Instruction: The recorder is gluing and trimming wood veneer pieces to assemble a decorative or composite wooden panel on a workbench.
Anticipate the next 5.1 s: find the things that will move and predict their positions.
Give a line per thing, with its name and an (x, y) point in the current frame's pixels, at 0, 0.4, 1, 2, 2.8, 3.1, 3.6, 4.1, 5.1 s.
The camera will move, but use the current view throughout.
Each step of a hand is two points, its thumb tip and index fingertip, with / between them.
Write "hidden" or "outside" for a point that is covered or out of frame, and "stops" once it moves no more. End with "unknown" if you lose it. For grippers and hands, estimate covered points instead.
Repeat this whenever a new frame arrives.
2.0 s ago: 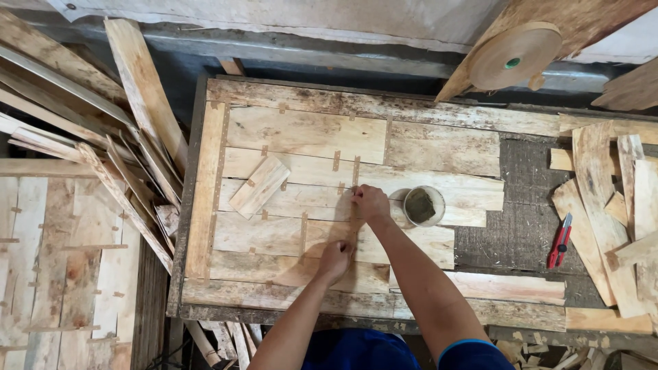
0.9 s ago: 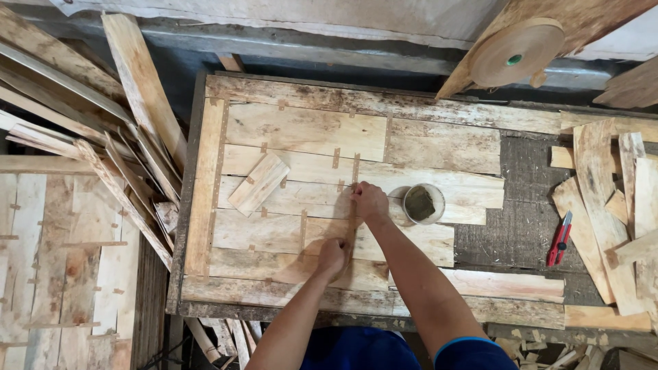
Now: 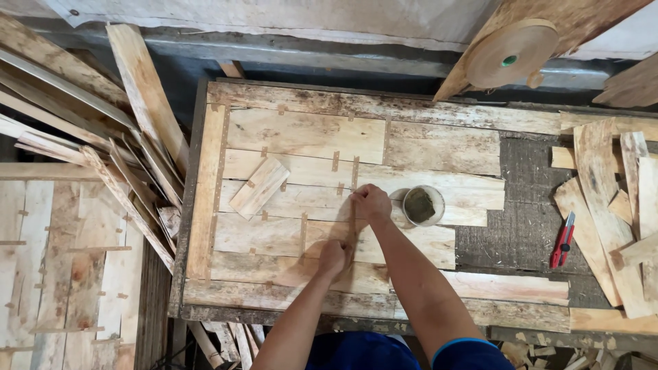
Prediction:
strip of brown paper tape: (351, 227) (349, 229) (348, 230) (348, 233) (350, 236) (337, 237) (342, 238) (378, 278) (369, 267)
left hand: (351, 246)/(348, 251) (349, 247)/(348, 248) (349, 247)/(346, 255) (350, 249)/(349, 253) (354, 251)/(355, 245) (337, 243)/(333, 245) (341, 245)/(337, 247) (374, 284)/(367, 285) (368, 273)/(365, 278)
right hand: (350, 196)/(359, 196) (351, 201)/(361, 199) (352, 214)/(360, 204) (351, 226)/(362, 210) (351, 230)/(361, 205) (354, 225)/(363, 214) (369, 225)/(368, 218) (416, 273)/(418, 269) (401, 291)/(402, 289)

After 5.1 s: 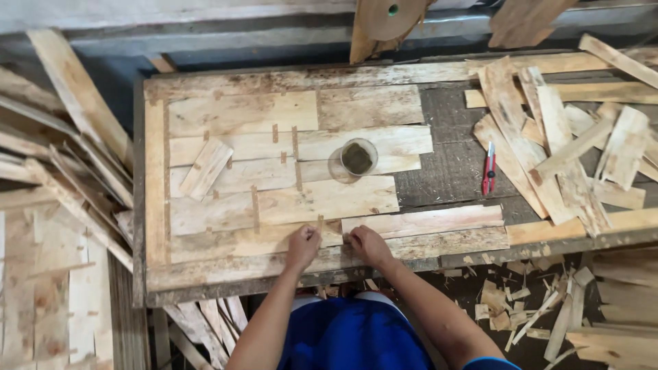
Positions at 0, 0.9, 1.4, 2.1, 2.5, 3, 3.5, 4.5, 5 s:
red utility knife: (489, 170) (489, 170) (488, 170) (397, 196) (339, 226) (333, 237) (324, 243) (321, 242) (319, 243)
strip of brown paper tape: (320, 224) (407, 200) (420, 193) stops
left hand: (320, 231)/(319, 237) (405, 204)/(400, 207) (412, 200)/(404, 189) (335, 223)/(334, 221) (295, 239)/(288, 238) stops
right hand: (350, 239)/(352, 238) (458, 206)/(459, 202) (479, 184)/(494, 172) (398, 208)/(400, 194) (345, 227)/(343, 226) (335, 238)/(335, 232) (327, 242)/(328, 241) stops

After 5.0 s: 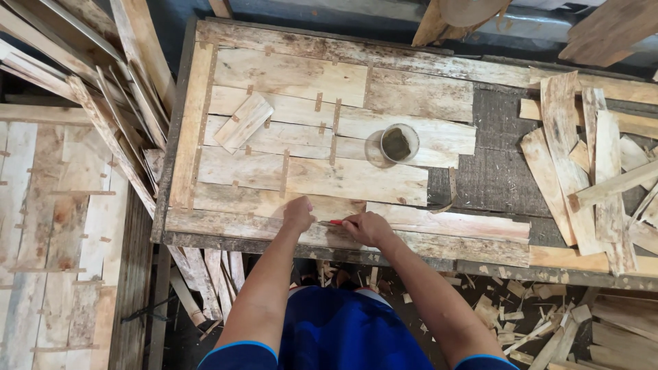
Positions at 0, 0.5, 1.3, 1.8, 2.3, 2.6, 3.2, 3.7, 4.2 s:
red utility knife: (339, 223) (339, 222) (338, 224) (342, 226) (352, 225) (363, 226) (340, 222) stops
right hand: (345, 223)/(344, 223) (344, 223)/(345, 223) (341, 224)/(340, 222) (346, 226)/(346, 225) (354, 226)/(353, 224) (366, 227)/(367, 228) (343, 223)/(343, 224) stops

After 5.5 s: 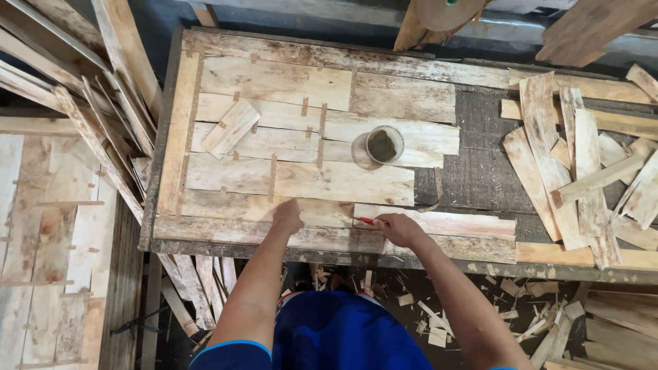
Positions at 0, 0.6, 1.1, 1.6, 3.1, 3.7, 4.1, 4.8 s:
left hand: (303, 224)/(297, 210) (304, 219)/(306, 193) (304, 217)/(306, 198) (305, 204)/(305, 204) (330, 231)/(324, 220) (336, 228)/(323, 213) (336, 224)/(318, 209) (345, 224)/(318, 210)
right hand: (374, 223)/(374, 226) (344, 225)/(343, 217) (321, 230)/(325, 228) (344, 219)/(344, 215) (377, 224)/(384, 219) (377, 230)/(379, 218) (381, 234)/(380, 224) (381, 234)/(380, 224)

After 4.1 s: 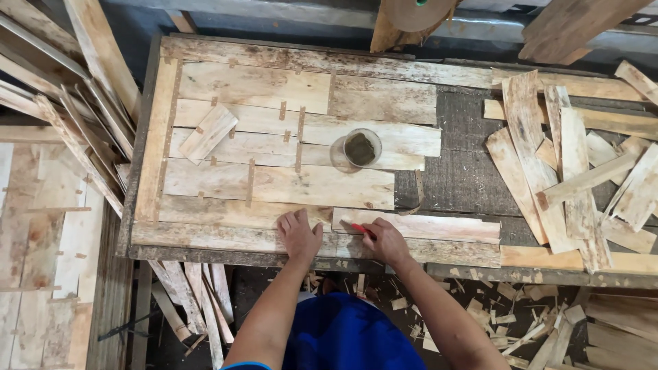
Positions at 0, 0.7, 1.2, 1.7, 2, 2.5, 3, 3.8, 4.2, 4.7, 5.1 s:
red utility knife: (361, 229) (362, 230) (362, 230) (375, 211) (363, 202) (361, 208) (361, 208) (373, 196) (453, 201) (471, 202) (465, 205)
clear plastic cup with sponge: (361, 148) (361, 148) (361, 148) (361, 148) (361, 148) (361, 148) (383, 160) (416, 165) stops
left hand: (320, 226)/(303, 211) (330, 226)/(303, 211) (331, 228)/(302, 213) (330, 228)/(303, 214) (331, 230)/(305, 208) (330, 229)/(320, 209) (332, 230)/(325, 202) (329, 218)/(324, 203) (338, 217)/(324, 203) (400, 226)/(392, 212) (412, 215)/(410, 214)
right hand: (365, 236)/(363, 225) (365, 236)/(364, 226) (364, 236)/(362, 228) (374, 220)/(379, 207) (361, 217)/(367, 200) (357, 184)/(368, 170) (382, 182)/(388, 175) (367, 208)/(376, 199) (441, 204)/(455, 203) (442, 203)/(442, 202) (420, 215)/(415, 220)

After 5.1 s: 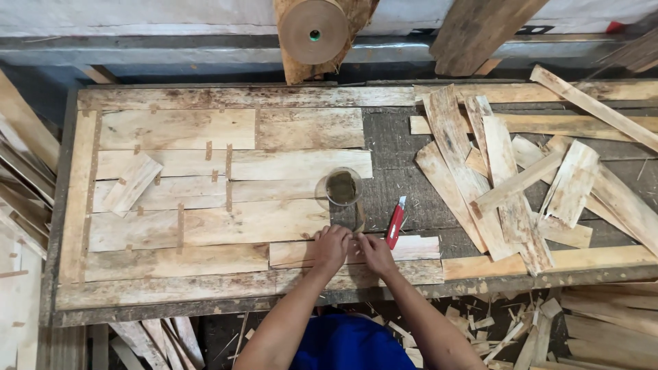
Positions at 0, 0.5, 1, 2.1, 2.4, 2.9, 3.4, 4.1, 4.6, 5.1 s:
strip of brown paper tape: (361, 221) (365, 204) (355, 196) (341, 198) (340, 205) (337, 213) (334, 215) (336, 219) (310, 275) (287, 281)
left hand: (350, 237)/(349, 236) (347, 226)/(345, 222) (346, 217)/(339, 209) (338, 210)/(338, 218) (336, 220)/(338, 225) (328, 238)/(329, 244) (325, 237)/(327, 243) (327, 243)/(328, 248) (309, 290)/(308, 293) (270, 286)/(267, 279)
right hand: (361, 235)/(359, 240) (354, 215)/(351, 214) (352, 198)/(354, 202) (336, 199)/(363, 188) (339, 197)/(361, 189) (353, 184)/(363, 188) (356, 198)/(357, 196) (349, 195)/(350, 194) (300, 238)/(303, 237) (288, 253)/(291, 249)

